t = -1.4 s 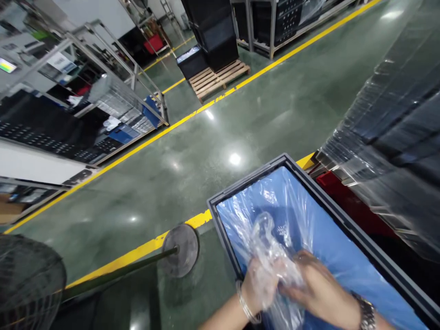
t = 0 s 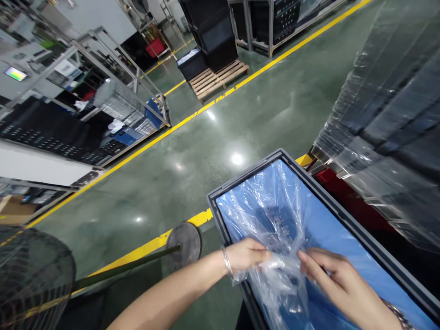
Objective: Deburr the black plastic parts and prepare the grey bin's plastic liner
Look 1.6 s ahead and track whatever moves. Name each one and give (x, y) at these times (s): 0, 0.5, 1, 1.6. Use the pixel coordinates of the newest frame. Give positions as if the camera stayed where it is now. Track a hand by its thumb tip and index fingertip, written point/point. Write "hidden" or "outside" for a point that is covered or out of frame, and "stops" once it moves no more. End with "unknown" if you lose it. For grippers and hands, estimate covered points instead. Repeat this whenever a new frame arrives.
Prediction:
clear plastic bin liner: (282, 261) (284, 251) (278, 256) (277, 253)
left hand: (273, 254)/(265, 267) (259, 224)/(252, 228) unknown
right hand: (294, 262)/(295, 275) (300, 275)/(300, 287) (280, 271)/(274, 259) unknown

